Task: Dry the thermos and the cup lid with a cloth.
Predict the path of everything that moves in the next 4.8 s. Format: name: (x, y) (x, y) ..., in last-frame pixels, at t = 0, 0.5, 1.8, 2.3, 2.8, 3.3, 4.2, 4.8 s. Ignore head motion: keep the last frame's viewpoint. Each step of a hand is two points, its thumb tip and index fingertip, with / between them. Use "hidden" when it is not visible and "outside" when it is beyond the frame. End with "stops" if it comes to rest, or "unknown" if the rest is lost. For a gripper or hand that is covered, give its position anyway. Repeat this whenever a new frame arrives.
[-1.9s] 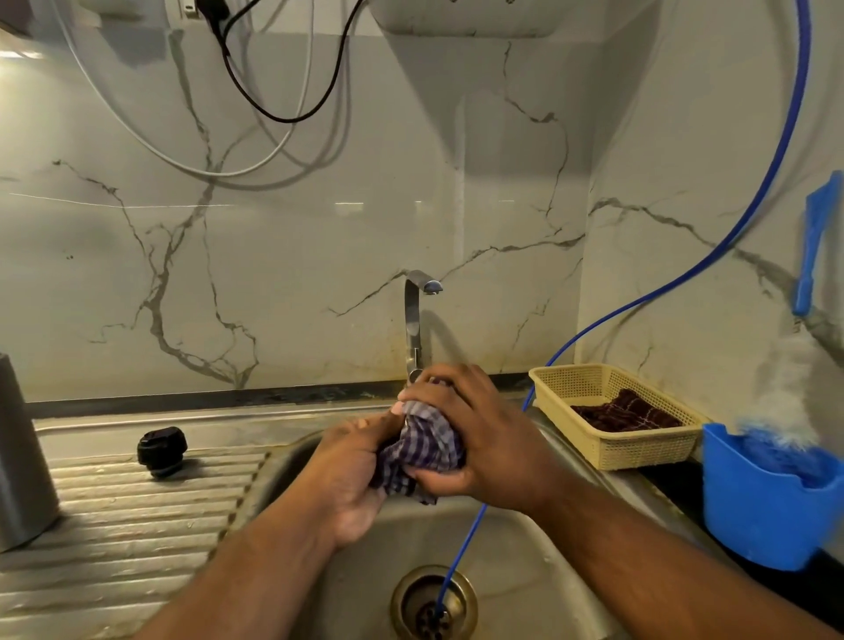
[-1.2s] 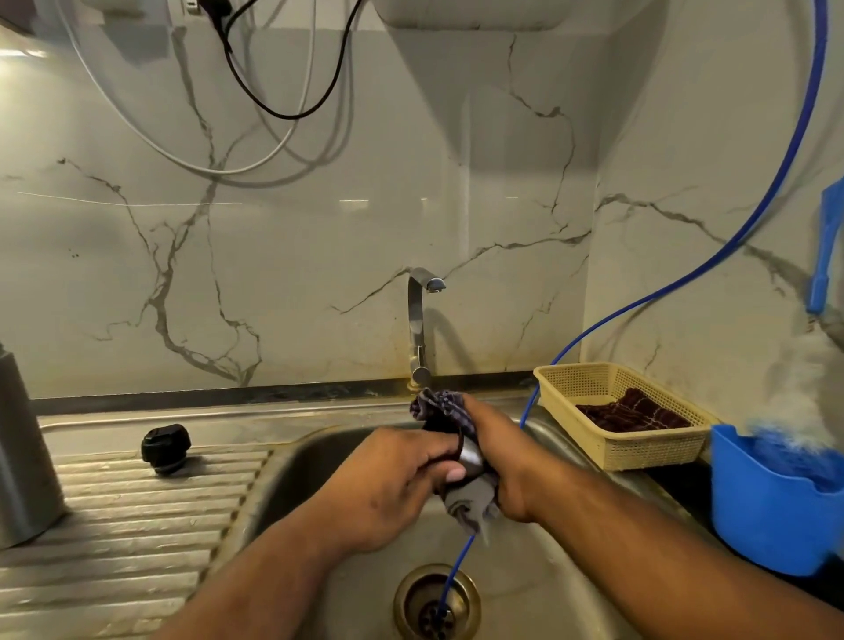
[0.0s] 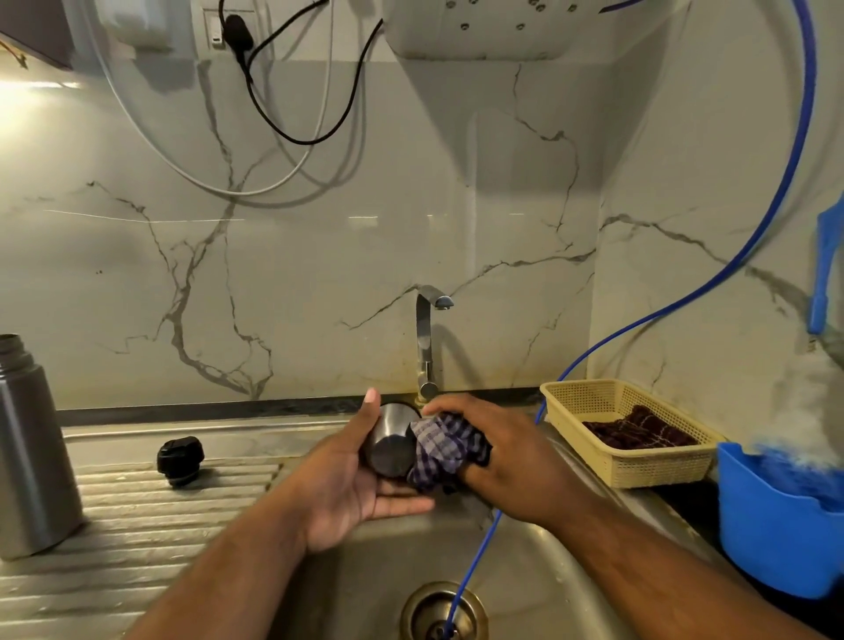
purple checked cloth: (444, 449) (455, 436) (455, 439) (416, 425) (478, 484) (443, 429) (472, 492) (436, 379)
steel cup lid: (392, 439) (392, 425) (408, 422) (383, 420) (443, 434) (413, 421) (428, 430) (367, 422)
left hand: (382, 397)/(420, 427) (426, 437)/(415, 394) (411, 406)/(425, 407) (359, 378)/(408, 413) (445, 427)/(444, 399) (397, 391)/(445, 439) (465, 468)/(437, 380) (332, 376)/(382, 403)
right hand: (441, 459)/(425, 405) (438, 433)/(449, 393) (445, 407)/(457, 376) (403, 478)/(413, 380) (447, 389)/(429, 415) (418, 426)/(417, 412) (452, 389)/(421, 417) (433, 403)/(428, 366)

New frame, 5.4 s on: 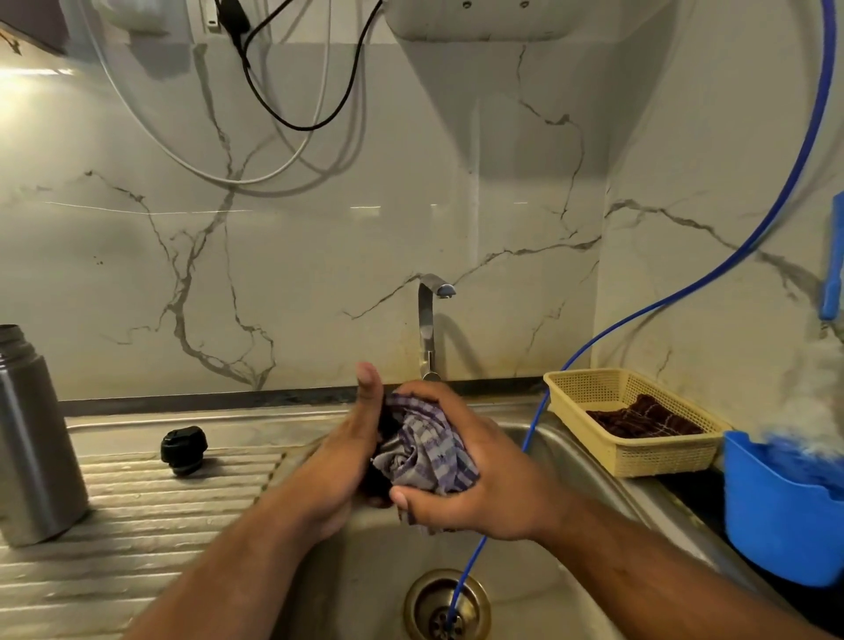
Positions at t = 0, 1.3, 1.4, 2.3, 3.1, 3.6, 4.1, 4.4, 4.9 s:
purple checked cloth: (423, 451) (465, 428) (455, 428) (430, 466) (421, 479) (421, 471) (419, 474) (447, 446) (466, 414)
steel cup lid: (382, 442) (422, 429) (412, 426) (245, 437) hidden hidden (110, 513) stops
black thermos stopper: (183, 450) (183, 450) (183, 450) (183, 450) (183, 450) (195, 441) (291, 415) (375, 415) (414, 417)
left hand: (369, 366)/(425, 407) (425, 406)/(456, 420) (412, 407)/(443, 415) (267, 430)/(264, 436) (179, 450)/(159, 445) (202, 460)/(195, 421) (305, 437)/(291, 396) (394, 431)/(381, 393) (396, 405)/(414, 410)
right hand: (395, 490)/(395, 386) (427, 407)/(436, 382) (423, 454)/(424, 386) (410, 452)/(432, 395) (399, 466)/(417, 416) (402, 445)/(418, 402) (418, 425)/(441, 396) (482, 379)/(467, 396) (488, 356)/(478, 359)

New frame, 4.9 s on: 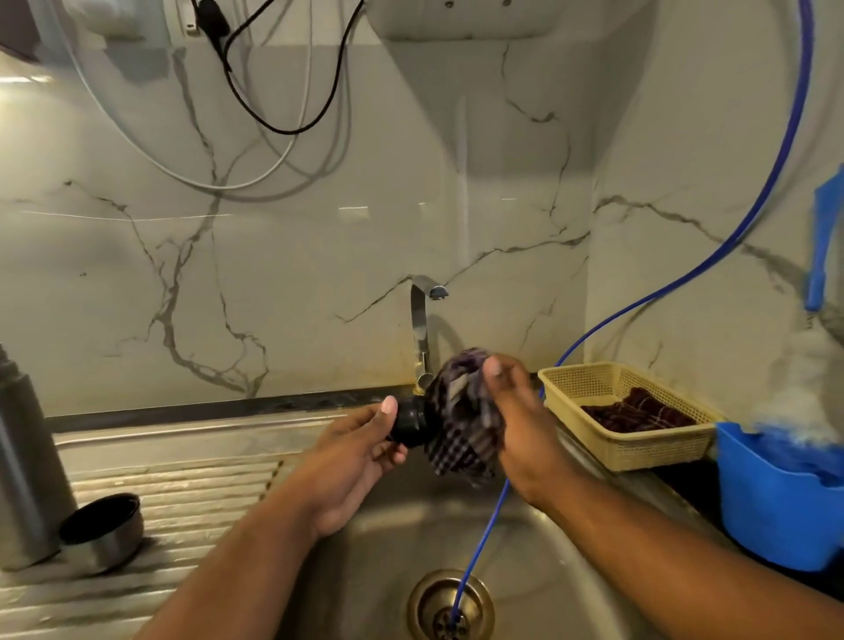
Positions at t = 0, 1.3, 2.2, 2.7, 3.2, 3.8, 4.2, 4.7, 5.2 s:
purple checked cloth: (463, 416) (441, 445) (433, 438) (467, 471) (437, 433) (446, 440) (445, 444) (444, 443) (451, 444)
black thermos stopper: (411, 421) hidden hidden (459, 456) (447, 465) hidden hidden hidden hidden
left hand: (393, 409)/(410, 413) (430, 419)/(444, 416) (418, 419)/(447, 418) (459, 455)/(441, 412) (440, 439)/(436, 401) (438, 447)/(436, 407) (431, 455)/(445, 450) (410, 430)/(433, 431) (405, 419)/(416, 419)
right hand: (484, 358)/(473, 360) (422, 438)/(437, 378) (429, 425)/(426, 380) (458, 388)/(424, 418) (442, 394)/(430, 391) (439, 409)/(431, 383) (438, 422)/(438, 397) (426, 449)/(429, 381) (439, 453)/(443, 395)

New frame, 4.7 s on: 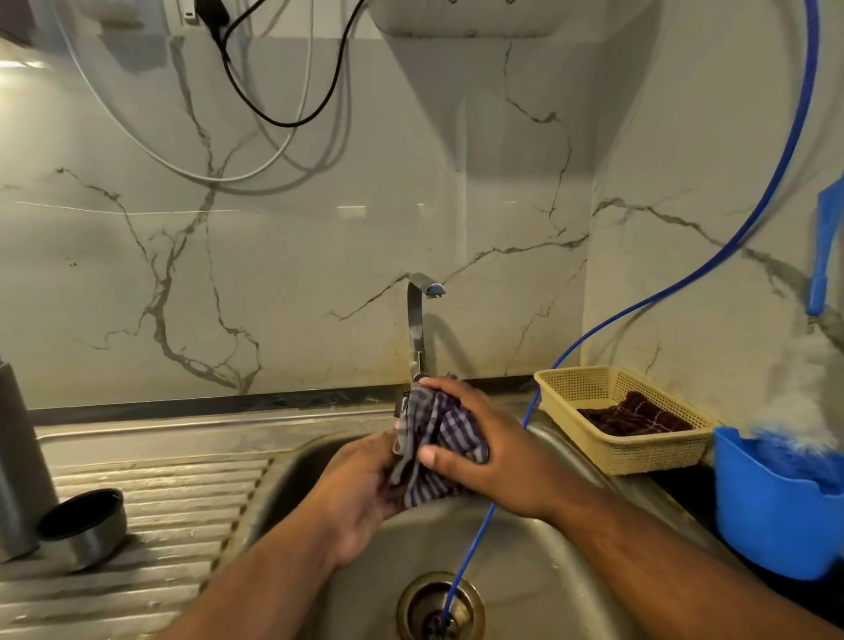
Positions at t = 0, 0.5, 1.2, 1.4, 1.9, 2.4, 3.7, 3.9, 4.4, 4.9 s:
purple checked cloth: (438, 442) (446, 443) (441, 455) (437, 446) (459, 467) (434, 459) (392, 452) (403, 432) (444, 432) (436, 464)
black thermos stopper: hidden hidden (404, 447) (412, 410) (403, 420) (388, 424) hidden hidden (398, 431) hidden
left hand: (404, 428)/(427, 430) (399, 417)/(410, 418) (399, 409)/(430, 427) (409, 402)/(439, 397) (434, 427)/(435, 385) (390, 403)/(413, 433) (356, 380)/(403, 399) (367, 387)/(425, 402) (397, 416)/(414, 415) (422, 432)/(417, 426)
right hand: (420, 448)/(424, 378) (433, 452)/(438, 394) (421, 455)/(425, 386) (428, 411)/(439, 370) (452, 364)/(431, 387) (430, 412)/(426, 403) (368, 456)/(375, 378) (405, 445)/(393, 373) (420, 433)/(427, 377) (413, 410)/(419, 399)

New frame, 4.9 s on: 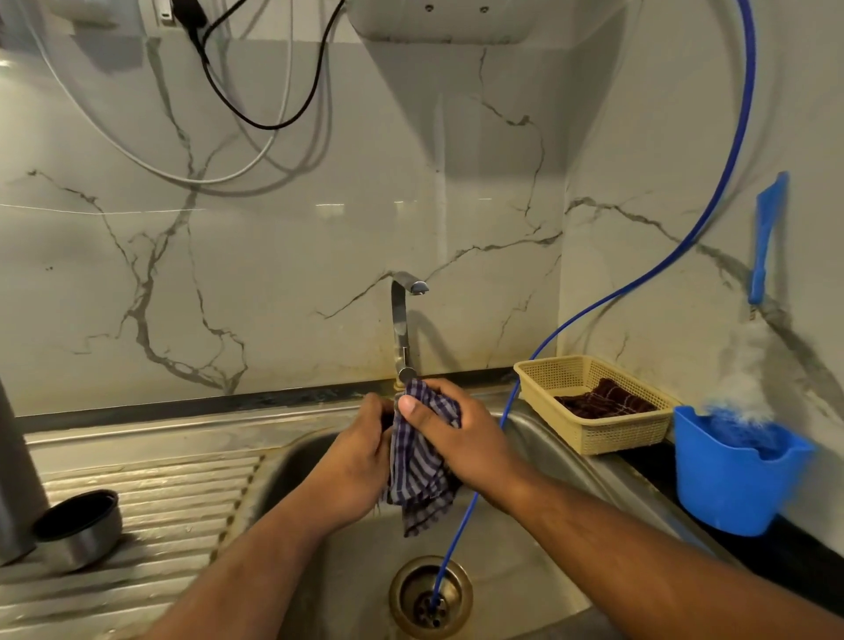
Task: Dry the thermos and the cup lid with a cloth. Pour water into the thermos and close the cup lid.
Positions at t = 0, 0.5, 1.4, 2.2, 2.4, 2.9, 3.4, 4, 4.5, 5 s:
purple checked cloth: (423, 451) (431, 438) (566, 391) (586, 394) stops
black thermos stopper: hidden hidden (399, 405) (438, 413) (444, 428) (423, 472) (326, 422) (191, 466) stops
steel thermos: (15, 478) (15, 478) (15, 478) (15, 478) (15, 478) (15, 478) (15, 478) (15, 478) (15, 478) outside
left hand: (410, 421)/(405, 415) (397, 402)/(401, 383) (388, 408)/(384, 388) (361, 492)/(352, 468) (358, 543)/(354, 504) (330, 487)/(334, 456) (265, 503)/(281, 482) outside outside outside
right hand: (401, 400)/(406, 390) (421, 404)/(420, 407) (523, 358)/(532, 331) (395, 440)/(419, 365) (411, 464)/(446, 408) (399, 503)/(416, 470) (298, 440)/(322, 408) (143, 494)/(190, 456) (137, 417)/(149, 376) (25, 411)/(45, 373)

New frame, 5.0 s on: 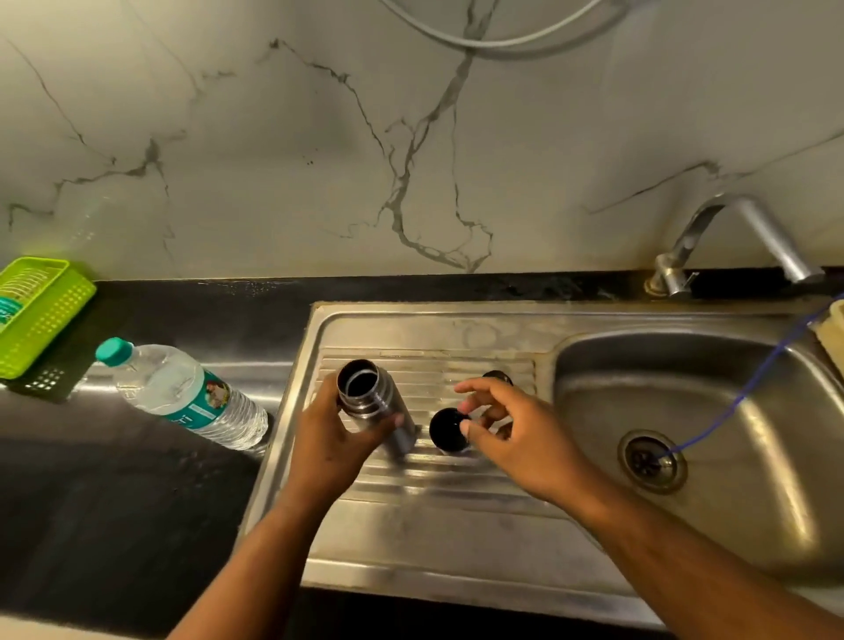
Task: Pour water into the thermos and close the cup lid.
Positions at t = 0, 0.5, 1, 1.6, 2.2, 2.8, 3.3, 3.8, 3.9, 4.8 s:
steel thermos: (376, 406) (385, 507) (291, 528) (291, 528) (291, 528) (291, 528) (291, 528) (291, 528) (291, 528) (342, 506)
clear plastic water bottle: (189, 397) (189, 397) (189, 397) (239, 391) (234, 419) (224, 408) (179, 415) (190, 367) (229, 344) (494, 413)
teal bottle cap: (115, 352) (115, 352) (115, 352) (119, 359) (116, 380) (202, 390) (216, 496) stops
left hand: (400, 424)/(369, 378) (391, 555)/(391, 468) (245, 501)/(226, 448) (189, 413)/(162, 351) (178, 433)/(154, 369) (153, 426)/(143, 369) (110, 431)/(85, 377) (65, 402)/(68, 305) (99, 390)/(77, 283) (367, 527)/(358, 455)
right hand: (462, 425)/(455, 387) (378, 545)/(379, 466) (322, 552)/(419, 444) (71, 378)/(124, 353) (54, 397)/(121, 374) (176, 409)/(202, 385) (211, 507)/(215, 485) (79, 451)/(117, 316) (95, 427)/(141, 271) (394, 454)/(427, 338)

